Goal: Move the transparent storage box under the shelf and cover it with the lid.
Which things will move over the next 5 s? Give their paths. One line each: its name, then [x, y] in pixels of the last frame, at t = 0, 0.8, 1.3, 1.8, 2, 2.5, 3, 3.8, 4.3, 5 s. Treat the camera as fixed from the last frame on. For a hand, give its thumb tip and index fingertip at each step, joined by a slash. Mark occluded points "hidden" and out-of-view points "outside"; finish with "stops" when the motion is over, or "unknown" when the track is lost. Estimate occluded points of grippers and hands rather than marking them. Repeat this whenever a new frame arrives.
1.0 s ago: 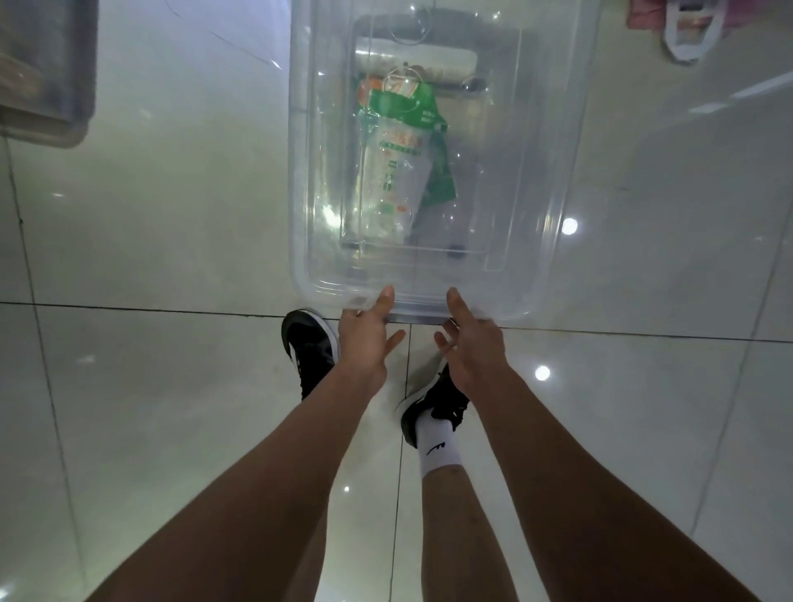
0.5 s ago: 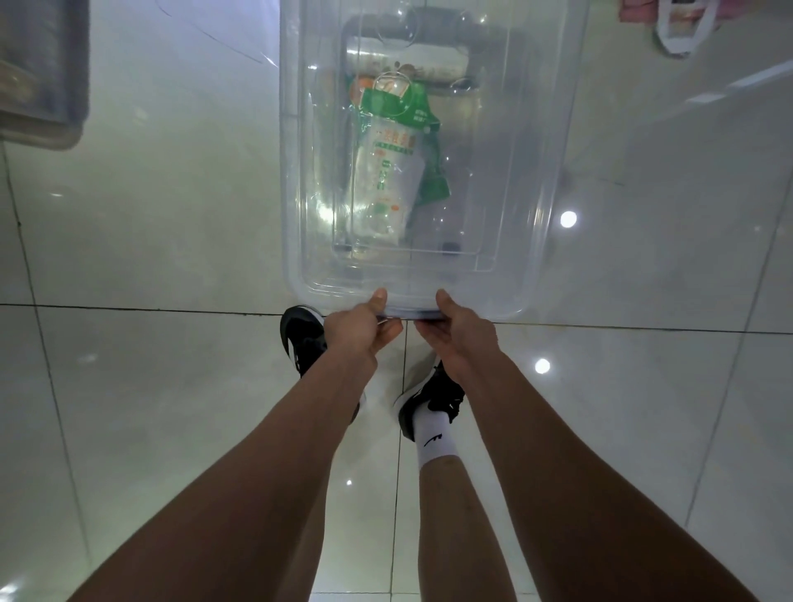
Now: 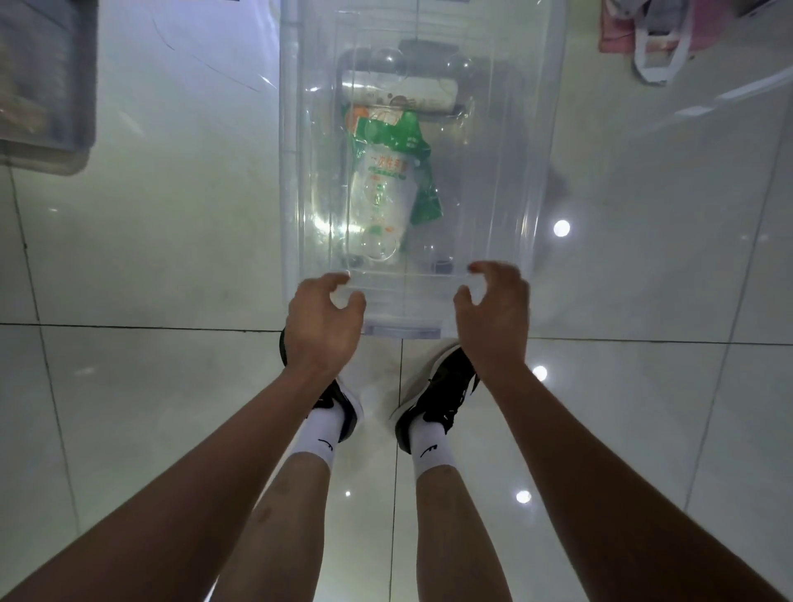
transparent plastic storage box with lid: [414, 155] [393, 176] [384, 184] [386, 183] [387, 182] [386, 187] [419, 113] [417, 149] [446, 66] outside
left hand: [355, 288]/[350, 276] [317, 207]/[316, 202] [424, 241]/[426, 153] [423, 245]/[427, 152] [420, 246]/[423, 155] [422, 242]/[427, 150] [400, 223]/[415, 174] [330, 275]/[316, 272] [238, 218]/[241, 216] outside
right hand: [465, 287]/[469, 268] [360, 364]/[387, 316] [525, 190]/[541, 162] [523, 102]/[563, 84] [523, 108]/[559, 92] [533, 103]/[554, 100] [517, 250]/[526, 269] [526, 263]/[535, 260] [616, 281]/[617, 278] outside

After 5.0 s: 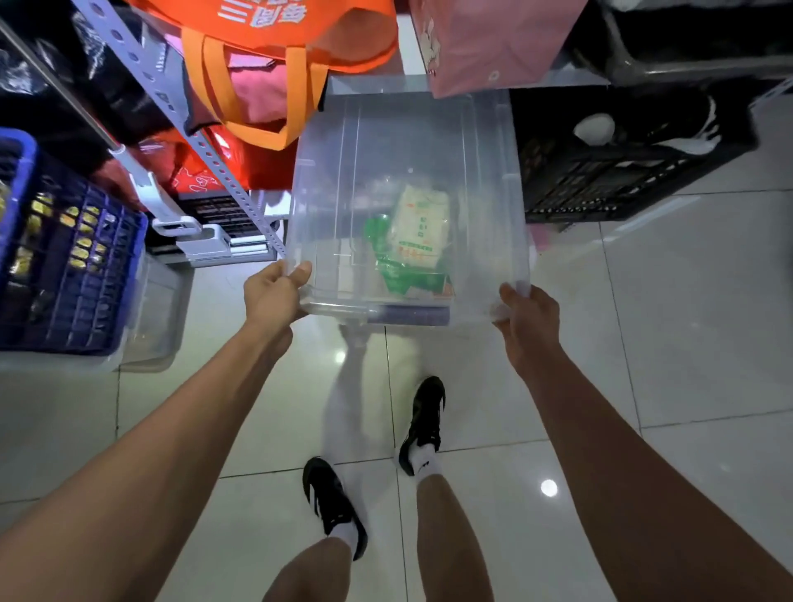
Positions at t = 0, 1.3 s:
transparent plastic storage box with lid: [406, 209] [420, 129]
left hand: [307, 266]/[305, 266] [352, 135]/[330, 141]
right hand: [500, 288]/[502, 287] [488, 147]/[505, 122]

